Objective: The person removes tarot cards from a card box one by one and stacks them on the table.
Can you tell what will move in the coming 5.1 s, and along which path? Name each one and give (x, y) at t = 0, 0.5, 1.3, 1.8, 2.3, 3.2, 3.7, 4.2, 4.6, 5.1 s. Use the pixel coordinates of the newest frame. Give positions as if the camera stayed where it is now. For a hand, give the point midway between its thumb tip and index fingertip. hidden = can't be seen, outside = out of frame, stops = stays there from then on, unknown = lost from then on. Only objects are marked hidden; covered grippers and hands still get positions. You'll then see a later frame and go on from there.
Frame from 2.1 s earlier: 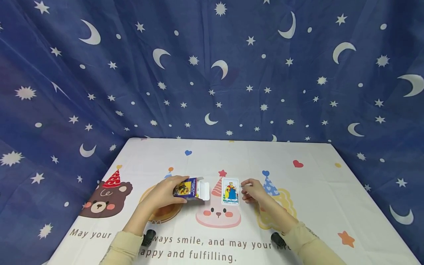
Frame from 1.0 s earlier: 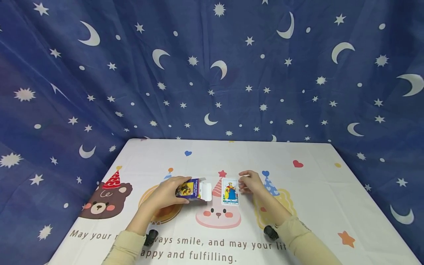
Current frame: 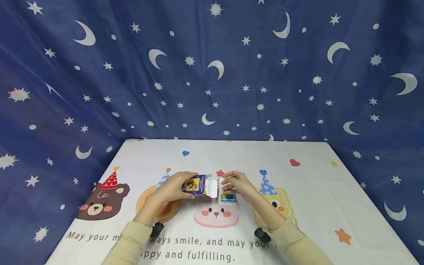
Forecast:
tarot card with blue figure and yellow coins: hidden hidden hidden hidden (210, 185) (211, 183) (224, 189) (227, 188) (232, 186) (233, 187)
right hand: (223, 178) (217, 180) (210, 183) (210, 184) (213, 185) (220, 180) (229, 175) (231, 178) (235, 174) (236, 177)

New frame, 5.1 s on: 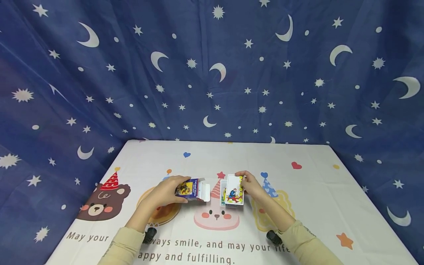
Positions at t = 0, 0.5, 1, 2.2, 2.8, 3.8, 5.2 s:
tarot card with blue figure and yellow coins: (235, 189) (232, 192) (232, 191) (230, 193) (230, 194) (230, 194) (229, 200)
right hand: (238, 179) (235, 180) (234, 180) (232, 183) (232, 184) (232, 182) (237, 190)

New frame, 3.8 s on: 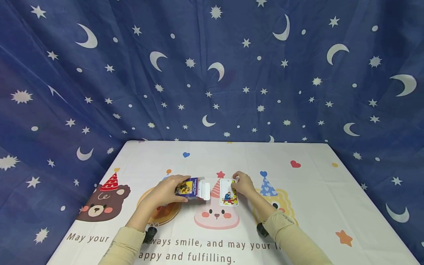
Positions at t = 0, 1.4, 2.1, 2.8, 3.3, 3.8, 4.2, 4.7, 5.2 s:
purple tarot card box: (188, 188) (187, 189) (190, 189) (190, 187) (192, 185) (194, 186) (197, 186) (196, 186) (193, 184)
left hand: (189, 188) (188, 190) (191, 189) (191, 187) (193, 187) (196, 186) (198, 187) (198, 187) (195, 185)
right hand: (232, 181) (237, 189) (229, 184) (219, 182) (214, 184) stops

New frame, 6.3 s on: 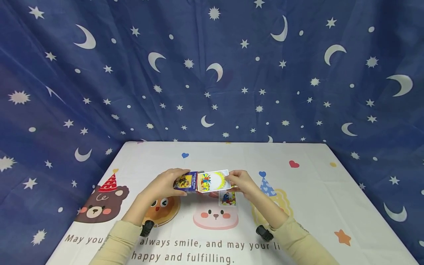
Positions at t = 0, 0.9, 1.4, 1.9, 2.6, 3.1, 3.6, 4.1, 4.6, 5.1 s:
tarot card with yellow rainbow: (213, 181) (223, 187) (226, 192) (227, 188) (228, 186) (230, 189) stops
right hand: (225, 178) (229, 178) (230, 178) (232, 179) (234, 176) (234, 179) stops

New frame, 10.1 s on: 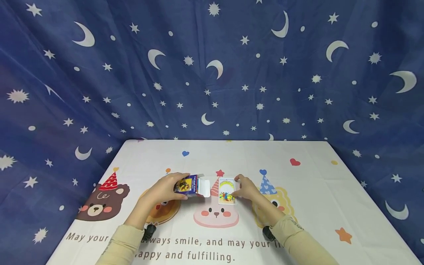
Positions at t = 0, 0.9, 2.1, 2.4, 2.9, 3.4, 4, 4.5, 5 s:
purple tarot card box: (187, 185) (187, 185) (188, 185) (188, 185) (188, 184) (192, 185) (194, 185) (198, 187) (200, 188)
left hand: (188, 185) (188, 186) (188, 186) (188, 186) (189, 184) (193, 186) (196, 186) (198, 188) (200, 188)
right hand: (233, 187) (232, 187) (230, 188) (230, 188) (234, 179) (228, 175) (220, 182) (211, 187) (210, 188)

